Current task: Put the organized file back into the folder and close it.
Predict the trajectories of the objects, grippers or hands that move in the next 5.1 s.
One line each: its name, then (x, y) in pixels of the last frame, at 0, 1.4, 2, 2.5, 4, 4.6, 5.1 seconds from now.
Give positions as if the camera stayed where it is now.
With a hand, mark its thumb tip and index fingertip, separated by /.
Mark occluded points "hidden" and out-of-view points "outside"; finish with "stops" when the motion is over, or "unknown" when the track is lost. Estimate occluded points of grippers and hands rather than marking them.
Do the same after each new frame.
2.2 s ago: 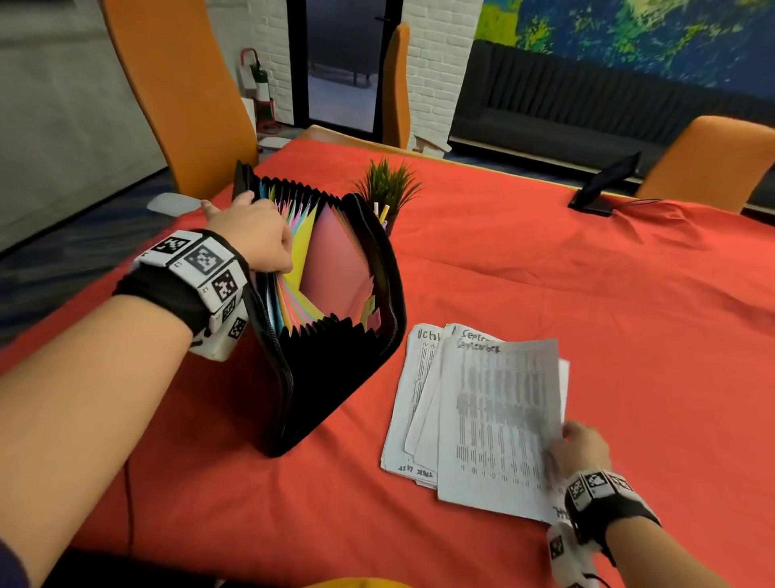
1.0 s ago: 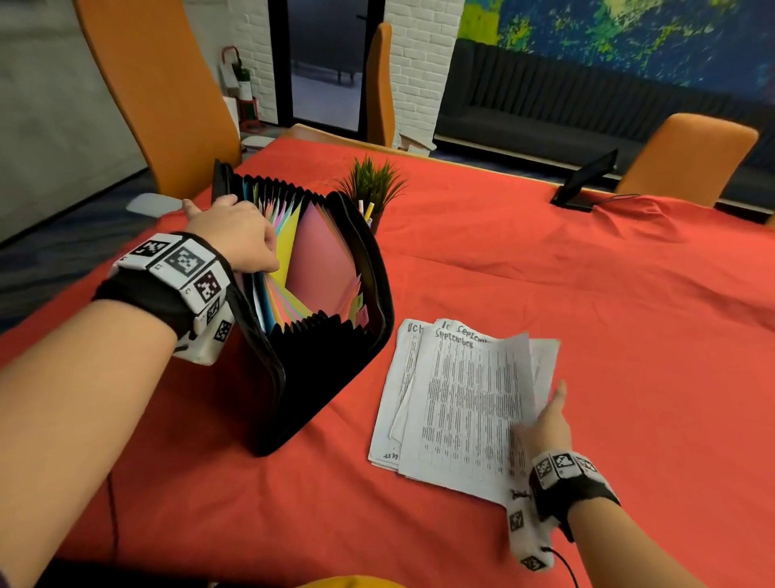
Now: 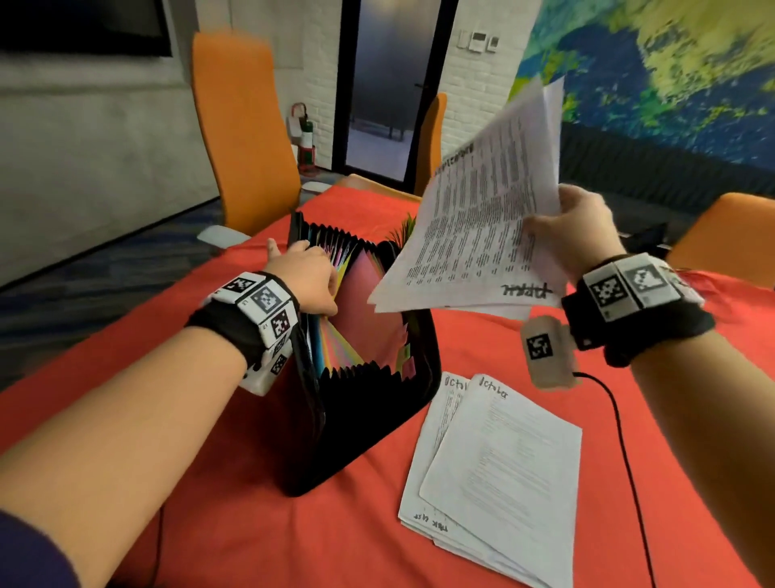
black accordion file folder: (361, 358) (346, 357) (347, 357) (341, 354) (337, 349) (340, 351) (331, 350)
papers labeled October: (499, 475) (499, 475) (495, 471) (497, 475) (486, 488) (488, 494) (480, 493)
left hand: (329, 312)/(328, 306) (314, 305)/(399, 315) (324, 310)/(355, 325) (370, 322)/(360, 321) (337, 326)/(360, 296) (339, 311)/(302, 319) (309, 315)/(301, 313)
right hand: (530, 219)/(528, 201) (553, 469)/(556, 472) (525, 507)/(561, 508) (559, 512)/(562, 502) (542, 503)/(535, 497) (524, 495)/(525, 489) (516, 488)/(523, 480)

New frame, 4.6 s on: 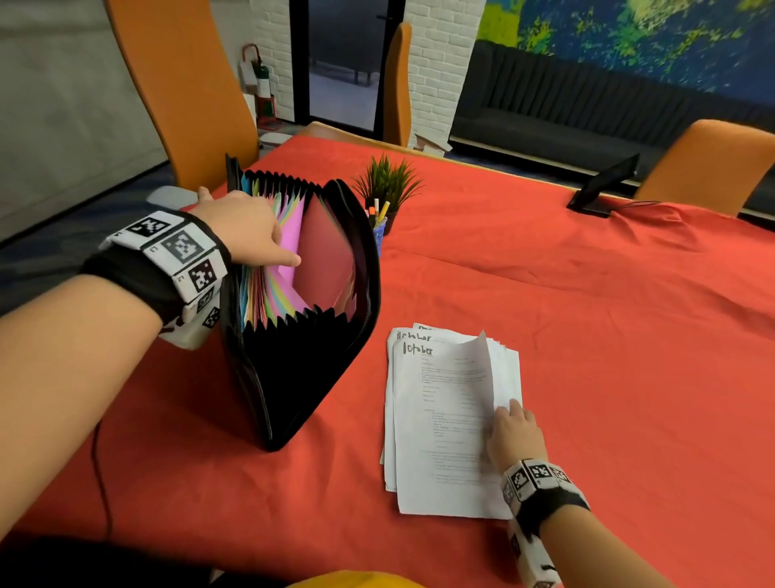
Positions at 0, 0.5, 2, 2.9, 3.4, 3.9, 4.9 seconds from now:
papers labeled October: (452, 424) (446, 424) (361, 197) (326, 245) (330, 252) hidden hidden
papers labeled November: hidden hidden (455, 401) (455, 401) (455, 401) (455, 401) (473, 414)
left hand: (297, 261)/(257, 272) (264, 267)/(254, 266) (280, 254)/(267, 246) (277, 257)/(272, 257) (274, 257)/(270, 259) (273, 258)/(345, 261) (332, 280)/(311, 273)
right hand: (497, 425)/(499, 420) (490, 420)/(497, 412) (376, 154)/(392, 142) (331, 265)/(349, 273) (316, 291)/(337, 297) (494, 375)/(504, 386) (522, 421)/(529, 420)

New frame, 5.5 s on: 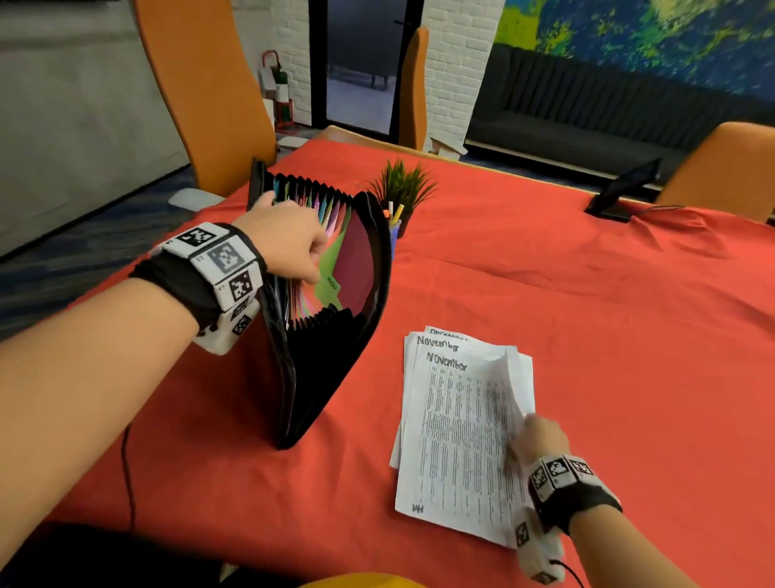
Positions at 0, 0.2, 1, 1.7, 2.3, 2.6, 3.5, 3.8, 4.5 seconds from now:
papers labeled November: (463, 439) (469, 439) (566, 265) (393, 156) (366, 176) (349, 191) (305, 275) hidden hidden
papers labeled December: (446, 335) (446, 335) (446, 335) (446, 335) (446, 335) (446, 335) (446, 335) (446, 335) (474, 411)
left hand: (312, 277)/(302, 267) (313, 273)/(299, 269) (322, 275)/(299, 277) (312, 223)/(296, 255) (324, 260)/(294, 271) (334, 274)/(304, 272) (311, 255)/(289, 270) (293, 261)/(338, 259) (342, 255)/(317, 276)
right hand: (517, 433)/(522, 434) (531, 437)/(536, 421) (610, 298)/(611, 282) (456, 153)/(463, 143) (426, 154)/(448, 143) (397, 156)/(418, 136) (349, 283)/(352, 278) (464, 273)/(462, 275) (506, 447)/(539, 442)

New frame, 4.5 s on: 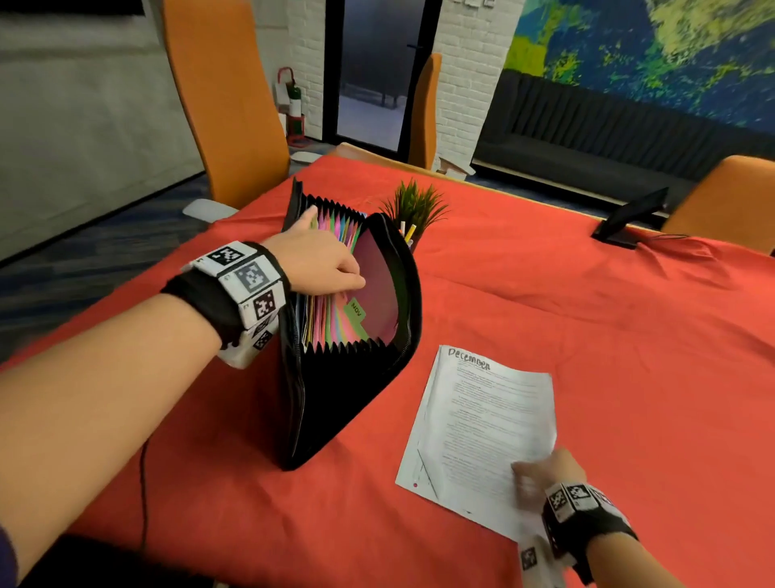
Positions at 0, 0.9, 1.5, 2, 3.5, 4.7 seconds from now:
black accordion file folder: (345, 327) (328, 329) (335, 331) (349, 328) (376, 375) (382, 361)
papers labeled December: (482, 436) (540, 182) (393, 233) hidden hidden hidden
left hand: (361, 278)/(335, 297) (322, 272)/(309, 286) (339, 264)/(313, 280) (335, 256)/(335, 272) (324, 362)/(334, 331) (325, 317)/(328, 315)
right hand: (514, 475)/(547, 471) (579, 204)/(581, 184) (427, 213)/(430, 201) (391, 308)/(397, 268) (399, 254)/(406, 254) (385, 231)/(395, 244)

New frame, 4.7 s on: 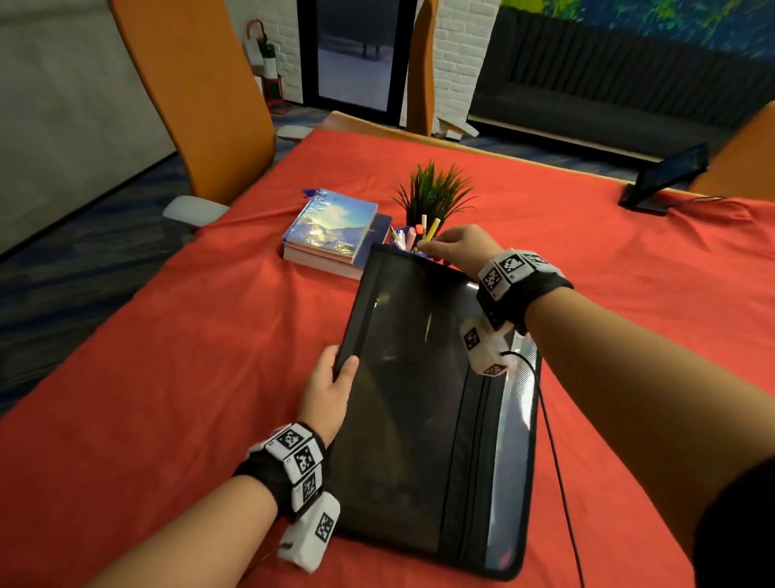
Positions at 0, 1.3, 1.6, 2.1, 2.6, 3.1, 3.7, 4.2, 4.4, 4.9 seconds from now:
black accordion file folder: (430, 406) (432, 397) (416, 392) (431, 412) (423, 422) (423, 424) (425, 426) (427, 439) (415, 439) (421, 445)
left hand: (356, 355)/(359, 352) (356, 351)/(359, 346) (340, 352)/(342, 338) (349, 350)/(352, 330) (351, 353)/(353, 337) (354, 358)/(354, 351) (387, 472)/(369, 399) (376, 473)/(369, 409) (357, 471)/(361, 409) (352, 498)/(363, 422)
right hand: (419, 244)/(430, 257) (546, 332)/(547, 334) (532, 357)/(530, 334) (544, 333)/(523, 309) (539, 342)/(538, 347) (521, 445)/(521, 443) (526, 500)/(524, 501) outside (447, 582)/(446, 579) (410, 579)/(417, 575)

